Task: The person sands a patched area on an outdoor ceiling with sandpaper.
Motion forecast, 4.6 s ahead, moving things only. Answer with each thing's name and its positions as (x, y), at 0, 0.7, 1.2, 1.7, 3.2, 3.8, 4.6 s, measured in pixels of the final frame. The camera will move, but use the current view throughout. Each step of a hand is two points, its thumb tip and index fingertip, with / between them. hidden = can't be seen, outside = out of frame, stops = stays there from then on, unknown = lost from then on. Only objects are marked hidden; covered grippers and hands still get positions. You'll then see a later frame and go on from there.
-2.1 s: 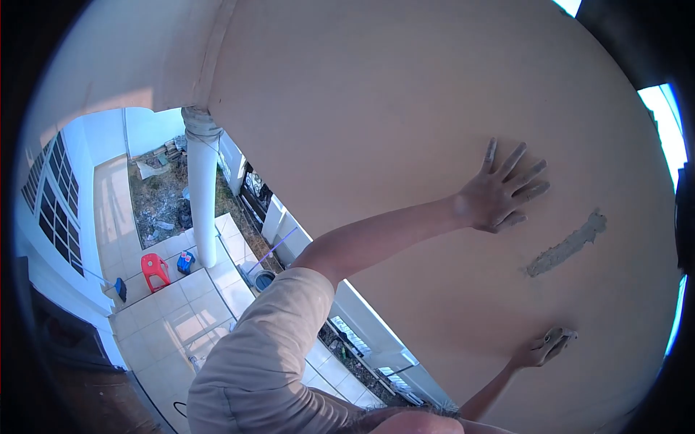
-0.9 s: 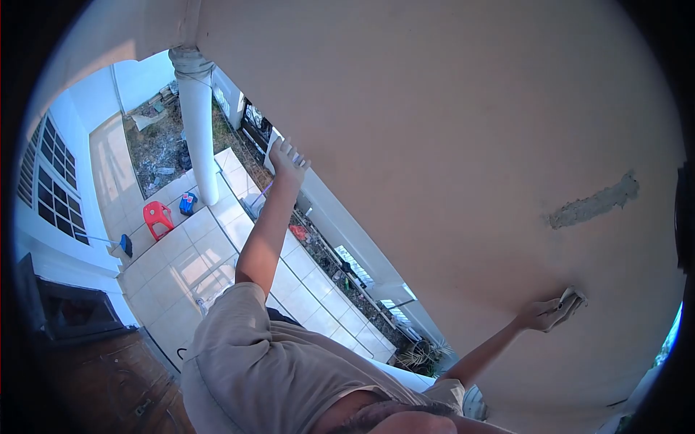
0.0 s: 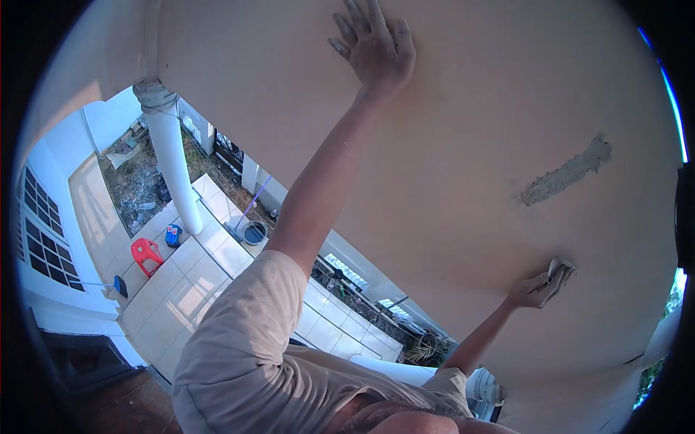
folded sandpaper sheet: (557, 277) (555, 275) (556, 273) (556, 274) (372, 258) (429, 125) (477, 49)
left hand: (424, 39)/(398, 5) (261, 147)/(277, 147) (391, 79)/(386, 35) (459, 52)/(458, 4) (372, 258)/(381, 243) (438, 118)/(448, 108) (461, 100)/(478, 92)
right hand: (550, 274)/(565, 266) (548, 274)/(562, 267) (548, 275)/(563, 267) (548, 272)/(563, 266) (422, 387)/(428, 389) (349, 421)/(353, 428) (335, 412)/(341, 419)

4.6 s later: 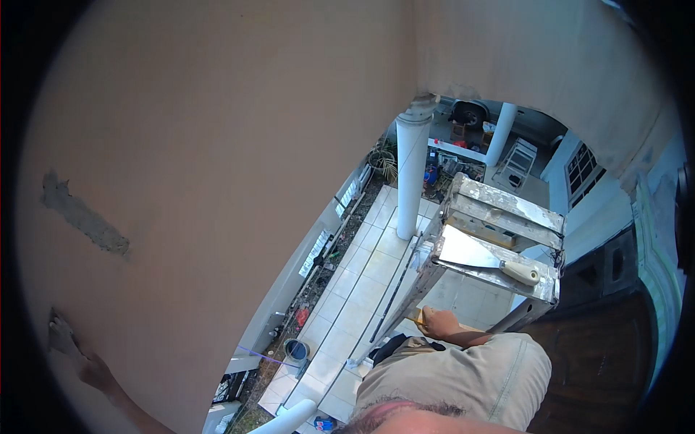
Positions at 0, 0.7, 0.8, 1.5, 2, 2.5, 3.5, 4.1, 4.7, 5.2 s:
folded sandpaper sheet: (61, 334) (131, 367) (154, 370) hidden (96, 405) (151, 394) (222, 334) (52, 336) (162, 302) (173, 294)
left hand: (91, 326)/(79, 312) (144, 368)/(132, 362) (159, 370)/(148, 363) (90, 391)/(80, 391) (107, 395)/(96, 396) (164, 387)/(152, 388) (226, 334)/(216, 326) (65, 334)/(54, 323) (177, 305)/(166, 289) (169, 296)/(162, 278)
right hand: (420, 325)/(429, 315) (364, 317)/(366, 302) (359, 317)/(360, 302) (345, 320)/(345, 305) (345, 322)/(343, 307) (365, 321)/(363, 306) (415, 323)/(417, 310) (420, 324)/(424, 317) stops

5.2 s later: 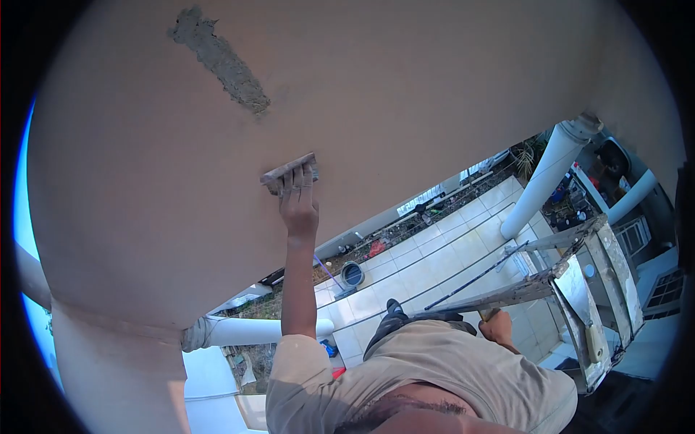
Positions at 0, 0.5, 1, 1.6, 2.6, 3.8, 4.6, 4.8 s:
folded sandpaper sheet: (290, 174) (314, 172) (327, 139) (368, 240) (332, 83) (316, 81) (258, 162) (318, 71)
left hand: (285, 173)/(286, 153) (313, 175)/(319, 157) (325, 148)/(341, 126) (363, 239)/(373, 219) (200, 195)/(179, 176) stops

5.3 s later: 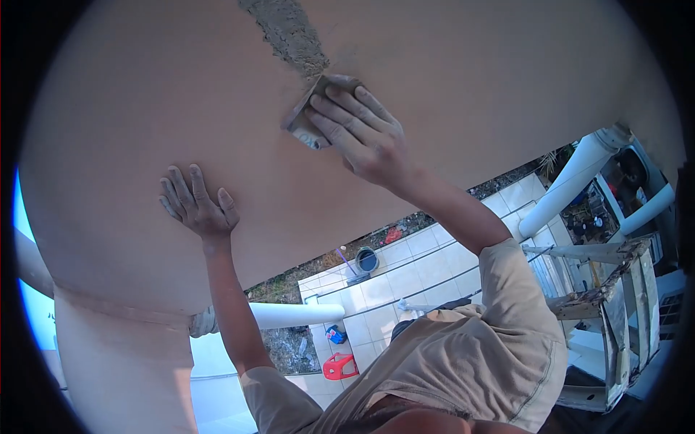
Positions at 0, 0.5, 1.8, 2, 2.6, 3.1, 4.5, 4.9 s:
folded sandpaper sheet: (324, 111) (327, 131) (280, 60) (349, 139) (302, 63) (347, 127) (237, 1) (251, 20)
right hand: (340, 123)/(324, 101) (331, 135)/(315, 121) (298, 99)/(276, 84) (343, 144)/(327, 132) (320, 109)/(303, 90) (348, 131)/(328, 116) (279, 39)/(257, 18) (290, 62)/(264, 42)

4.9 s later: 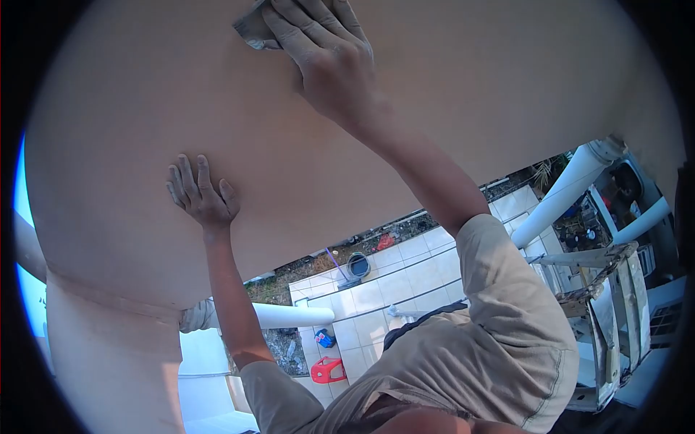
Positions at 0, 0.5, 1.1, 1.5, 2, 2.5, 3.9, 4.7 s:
folded sandpaper sheet: (271, 22) (347, 124) (279, 28) (301, 40) (363, 135) (320, 87) (412, 43) (321, 157)
right hand: (302, 63)/(281, 43) (344, 124)/(329, 104) (306, 56)/(286, 33) (320, 88)/(305, 68) (353, 134)/(341, 118) (327, 117)/(313, 98) (369, 91)/(367, 63) (350, 150)/(334, 130)

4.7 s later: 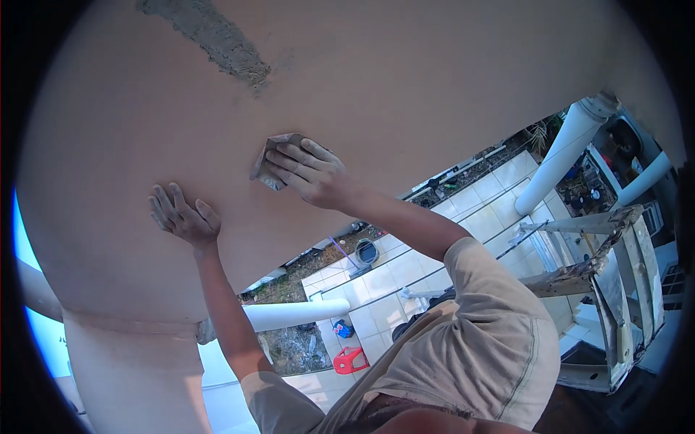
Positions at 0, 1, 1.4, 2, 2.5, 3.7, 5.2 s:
folded sandpaper sheet: (279, 161) (321, 175) (357, 188) (335, 125) (395, 175) (362, 201) (351, 116)
right hand: (308, 147)/(287, 131) (317, 180)/(303, 174) (348, 186)/(336, 180) (345, 150)/(333, 140) (388, 169)/(377, 161) (356, 206)/(347, 199) (357, 134)/(346, 120)

